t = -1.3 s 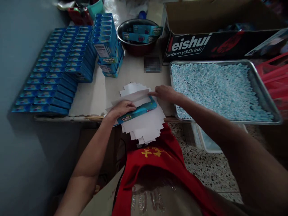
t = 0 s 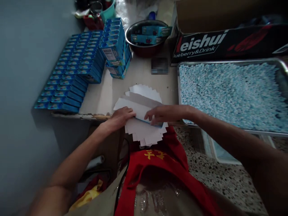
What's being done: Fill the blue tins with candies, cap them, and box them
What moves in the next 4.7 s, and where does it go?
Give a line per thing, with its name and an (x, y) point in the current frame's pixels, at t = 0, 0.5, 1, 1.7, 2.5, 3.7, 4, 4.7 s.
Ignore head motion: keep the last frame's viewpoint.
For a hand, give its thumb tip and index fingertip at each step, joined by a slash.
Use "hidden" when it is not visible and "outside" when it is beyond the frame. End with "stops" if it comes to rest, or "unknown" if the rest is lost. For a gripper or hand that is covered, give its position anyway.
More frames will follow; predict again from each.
blue and white cardboard box blank: (140, 110) (140, 104) (143, 106) (143, 109) (144, 123) (136, 116) (136, 115) (142, 117)
left hand: (129, 116)/(133, 118) (135, 98)/(139, 94) (138, 105)/(136, 106) (137, 116)/(135, 115) (146, 123)/(144, 118) (140, 129)/(138, 126) (141, 124)/(138, 124) (143, 108)/(139, 105)
right hand: (151, 120)/(146, 120) (153, 106)/(149, 108) (145, 111)/(143, 109) (146, 117)/(146, 115) (153, 113)/(152, 117) (139, 113)/(145, 114) (140, 119)/(145, 116) (153, 121)/(150, 123)

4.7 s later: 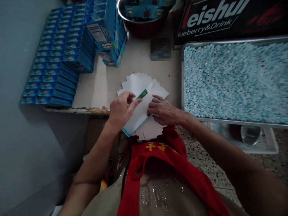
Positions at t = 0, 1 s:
blue and white cardboard box blank: (139, 112) (147, 125)
left hand: (140, 102)/(135, 98) (138, 106)/(139, 105)
right hand: (151, 115)/(148, 117) (154, 106)/(150, 105)

